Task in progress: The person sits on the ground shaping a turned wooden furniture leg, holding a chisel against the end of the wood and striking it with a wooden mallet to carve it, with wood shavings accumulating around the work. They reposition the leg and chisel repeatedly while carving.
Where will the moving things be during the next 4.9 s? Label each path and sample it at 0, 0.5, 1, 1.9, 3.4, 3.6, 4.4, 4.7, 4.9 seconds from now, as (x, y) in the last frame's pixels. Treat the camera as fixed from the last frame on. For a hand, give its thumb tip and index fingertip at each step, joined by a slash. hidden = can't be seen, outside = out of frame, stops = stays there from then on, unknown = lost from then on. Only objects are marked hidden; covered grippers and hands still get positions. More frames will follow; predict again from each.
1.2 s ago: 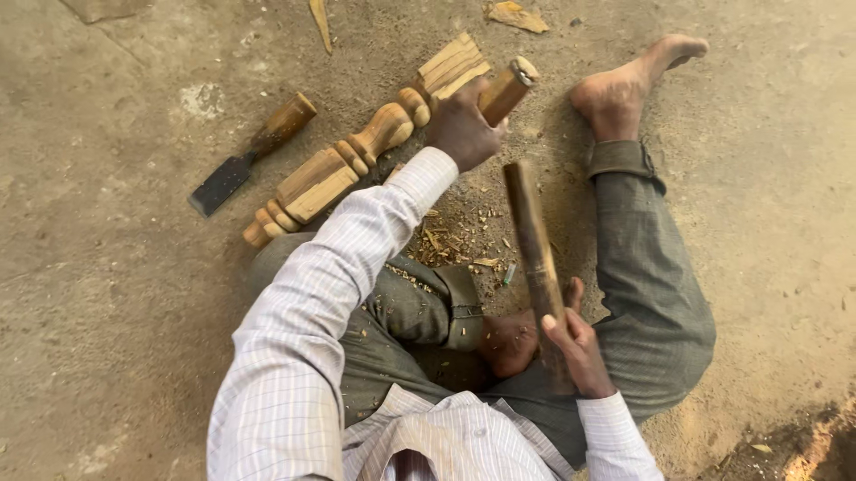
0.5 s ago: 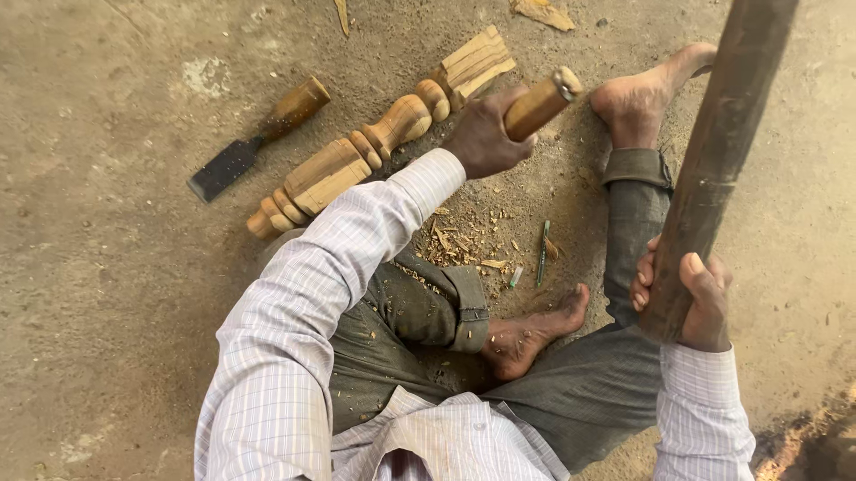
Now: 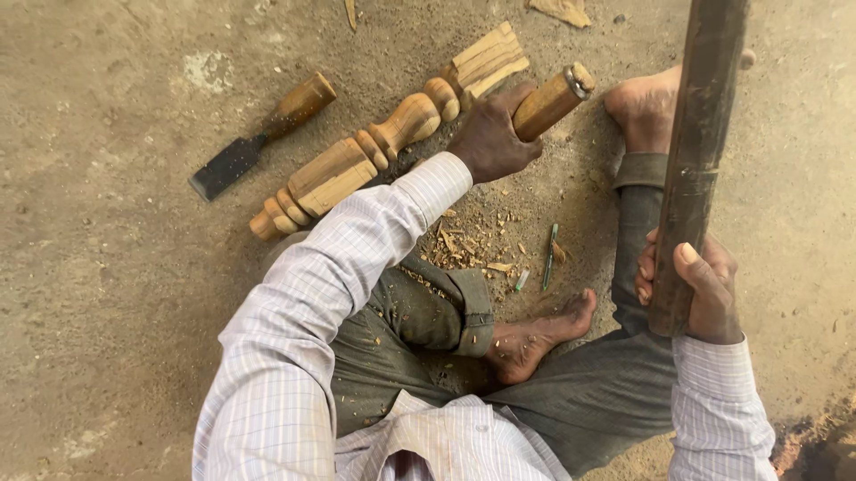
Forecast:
narrow chisel with wooden handle: (530, 116) (506, 123) (507, 119) (418, 211) (454, 210) (490, 159) (439, 208) (523, 114) (528, 108)
flat wooden bar mallet: (698, 154) (609, 156) (658, 166) (655, 234) (581, 237) (652, 254) (600, 295) (585, 289) (586, 294)
left hand: (539, 137)/(540, 93) (524, 150)/(517, 100) (523, 141)/(514, 101) (469, 212)/(451, 206) (494, 225)/(488, 177) (503, 198)/(514, 168) (485, 214)/(471, 204) (535, 135)/(531, 106) (536, 135)/(526, 92)
right hand: (691, 252)/(663, 241) (658, 253)/(655, 244) (702, 246)/(686, 237) (642, 347)/(619, 311) (587, 367)/(623, 330) (620, 370)/(618, 343) (587, 356)/(582, 356) (576, 344)/(572, 347) (577, 348)/(574, 350)

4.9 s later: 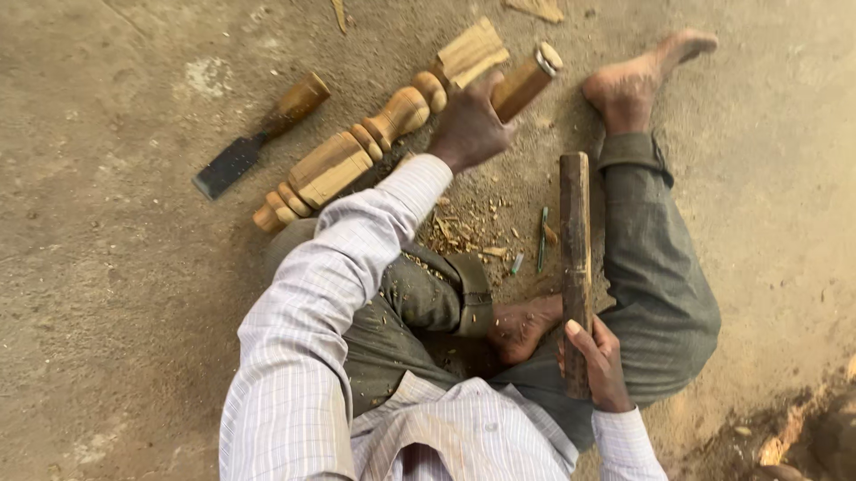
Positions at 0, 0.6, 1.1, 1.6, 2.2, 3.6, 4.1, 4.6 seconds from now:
narrow chisel with wooden handle: (510, 96) (501, 96) (497, 93) (498, 109) (490, 95) hidden hidden (181, 241)
flat wooden bar mallet: (576, 271) (574, 266) (589, 142) (616, 137) (564, 231) (549, 206) (553, 208) (536, 192)
left hand: (518, 120)/(506, 81) (511, 119)/(499, 73) (512, 117)/(499, 69) (510, 135)/(496, 88) (495, 118)/(484, 90) unknown
right hand: (572, 323)/(569, 326) (577, 324)/(571, 322) (685, 207)/(679, 218) (641, 217)/(633, 219) (578, 268)/(571, 279) (524, 256)/(560, 253) (528, 258)/(563, 253) (539, 239)/(499, 223)

